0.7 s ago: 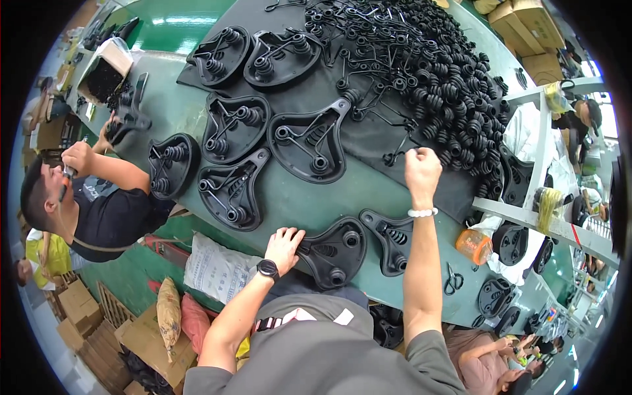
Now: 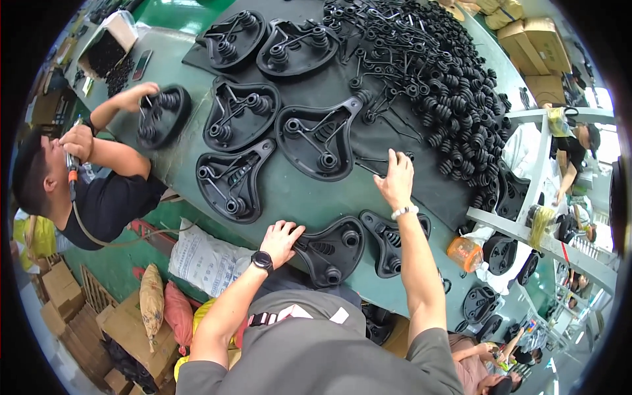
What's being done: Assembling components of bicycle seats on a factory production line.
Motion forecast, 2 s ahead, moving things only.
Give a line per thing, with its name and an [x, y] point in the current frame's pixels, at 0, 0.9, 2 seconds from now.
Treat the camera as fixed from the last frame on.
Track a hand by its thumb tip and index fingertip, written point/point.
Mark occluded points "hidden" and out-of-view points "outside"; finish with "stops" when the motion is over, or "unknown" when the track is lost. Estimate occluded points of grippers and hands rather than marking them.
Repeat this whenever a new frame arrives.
black wire seat rail: [380, 164] [326, 238] [320, 242]
left hand: [291, 252]/[303, 227] [289, 245]/[297, 222] [351, 239]/[344, 223]
right hand: [379, 175]/[392, 150] [315, 253]/[317, 245] [323, 279]/[335, 268]

